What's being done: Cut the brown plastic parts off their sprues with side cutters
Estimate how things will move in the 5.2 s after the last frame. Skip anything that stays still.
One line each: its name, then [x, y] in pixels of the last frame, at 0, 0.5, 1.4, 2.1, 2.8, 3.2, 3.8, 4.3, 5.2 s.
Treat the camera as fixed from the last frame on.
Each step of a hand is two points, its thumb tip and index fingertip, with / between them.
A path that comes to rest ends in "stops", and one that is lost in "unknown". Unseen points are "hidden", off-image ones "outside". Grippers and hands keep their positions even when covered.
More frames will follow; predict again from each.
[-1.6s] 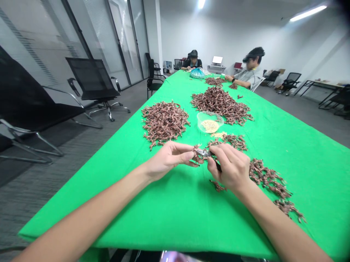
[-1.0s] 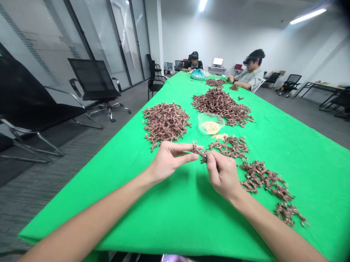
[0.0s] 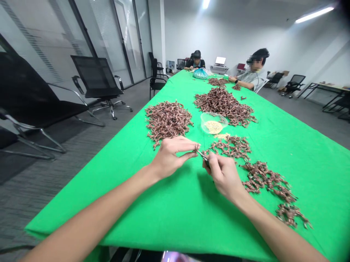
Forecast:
side cutters with black handles: [206, 159] [209, 153] [209, 152] [208, 153] [207, 153] [207, 153] [209, 155] [210, 152] [208, 156]
small brown plastic part: [196, 148] [191, 143] [194, 141] [197, 146] [197, 147] [199, 148] [200, 148] [195, 146] [197, 149]
left hand: [198, 156]/[202, 150] [197, 151]/[196, 145] [197, 144]/[199, 141] [197, 145]/[199, 150] [197, 145]/[200, 153] [199, 146]/[198, 155] [201, 151]/[202, 148] [201, 153]/[197, 145] [205, 158]/[204, 150]
right hand: [208, 154]/[207, 172] [212, 152]/[212, 167] [213, 154]/[209, 160] [212, 157]/[208, 157] [210, 155]/[208, 155] [211, 155]/[209, 158] [212, 153]/[213, 168] [216, 153]/[213, 163] [209, 158]/[210, 155]

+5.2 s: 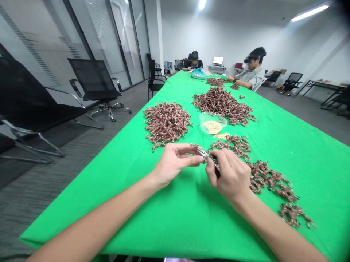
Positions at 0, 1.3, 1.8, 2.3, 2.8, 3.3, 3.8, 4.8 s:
side cutters with black handles: [207, 156] [220, 144] [231, 139] [235, 137] [231, 138] [208, 153] [210, 158] [213, 157]
small brown plastic part: [196, 151] [160, 133] hidden hidden hidden hidden hidden hidden
small brown plastic part: [206, 156] [206, 156] [206, 156] [206, 156] [201, 147] [197, 151] [200, 156] [202, 152]
left hand: [205, 159]/[204, 151] [167, 132]/[166, 131] [174, 138]/[170, 132] [201, 150]/[199, 144] [204, 150]/[202, 148] [202, 156]/[200, 150] [208, 168]/[200, 157] [203, 157]/[206, 154]
right hand: [209, 159]/[210, 156] [220, 146]/[219, 159] [236, 136]/[230, 151] [241, 133]/[232, 147] [236, 136]/[230, 150] [210, 154]/[208, 156] [208, 162]/[209, 157] [215, 160]/[212, 156]

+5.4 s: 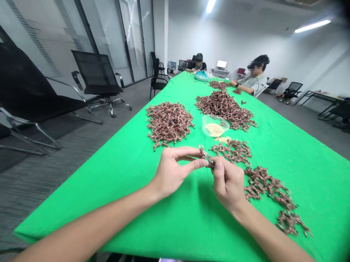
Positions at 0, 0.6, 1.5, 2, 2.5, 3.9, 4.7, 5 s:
side cutters with black handles: [212, 163] [212, 162] [211, 162] [214, 161] [213, 161] [211, 164] [215, 157] [212, 157]
small brown plastic part: [202, 152] [200, 151] [201, 152] [200, 153] [200, 156] [200, 159] [174, 138] [168, 131]
left hand: [209, 165]/[207, 155] [207, 163]/[204, 154] [210, 165]/[209, 156] [210, 164]/[207, 158] [211, 166]/[209, 160] [204, 161]/[205, 159] [187, 142]/[185, 141] [173, 129]/[170, 127]
right hand: [216, 163]/[208, 168] [217, 161]/[208, 168] [215, 160]/[208, 172] [217, 164]/[214, 160] [216, 164]/[214, 159] [215, 160]/[213, 173] [219, 153]/[215, 165] [216, 155]/[213, 168]

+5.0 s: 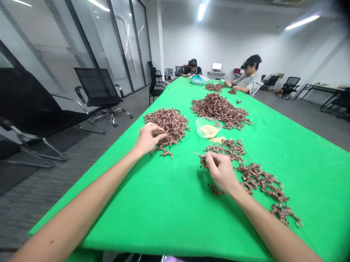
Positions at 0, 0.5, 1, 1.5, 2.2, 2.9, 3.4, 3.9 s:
side cutters with black handles: [202, 157] [224, 145] [225, 145] [223, 146] [202, 156] [201, 159] [201, 160] [205, 157]
small brown plastic part: [203, 163] [203, 163] [201, 154] [197, 152] [195, 148] [192, 147] [191, 149] [190, 146]
left hand: [167, 133]/[165, 131] [185, 137]/[183, 132] [201, 158]/[205, 153] [202, 155]/[202, 156] [196, 152]/[197, 150] [198, 156]/[197, 149] [199, 157]/[196, 151] [196, 154]/[196, 148]
right hand: [205, 154]/[204, 167] [228, 141]/[223, 154] [229, 140]/[226, 155] [227, 140]/[223, 155] [206, 157]/[198, 164] [205, 158]/[200, 172] [204, 159]/[199, 169] [208, 159]/[203, 162]

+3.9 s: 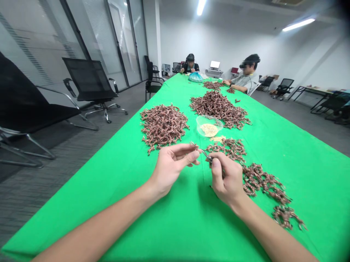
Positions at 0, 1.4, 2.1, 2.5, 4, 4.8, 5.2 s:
side cutters with black handles: [209, 159] [208, 160] [207, 162] [212, 155] [212, 167] [213, 160] [213, 160]
small brown plastic part: [194, 147] [195, 152] [196, 154] [196, 151] [197, 162] [198, 155] [198, 156]
left hand: [201, 155]/[200, 148] [205, 162]/[198, 152] [203, 164]/[200, 150] [202, 162]/[198, 147] [201, 177]/[200, 161] [204, 167]/[202, 156] [203, 170]/[202, 158]
right hand: [213, 161]/[207, 163] [207, 162]/[208, 158] [209, 157]/[208, 175] [214, 158]/[211, 156] [210, 158]/[214, 182] [213, 162]/[216, 157] [213, 163]/[216, 159]

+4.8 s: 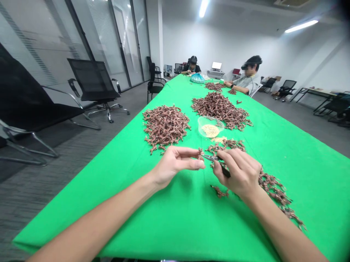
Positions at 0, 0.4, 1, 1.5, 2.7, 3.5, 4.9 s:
small brown plastic part: [200, 154] [200, 156] [199, 161] [198, 153] [199, 158] [198, 154] [198, 160]
left hand: [205, 166]/[203, 156] [205, 169]/[203, 158] [204, 175]/[202, 161] [204, 165]/[201, 156] [203, 171]/[202, 160] [203, 165]/[200, 154] [203, 173]/[201, 160]
right hand: [214, 161]/[217, 157] [214, 163]/[217, 159] [211, 157]/[217, 177] [217, 158]/[216, 157] [215, 163]/[216, 161] [217, 159]/[214, 158] [215, 161]/[214, 167]

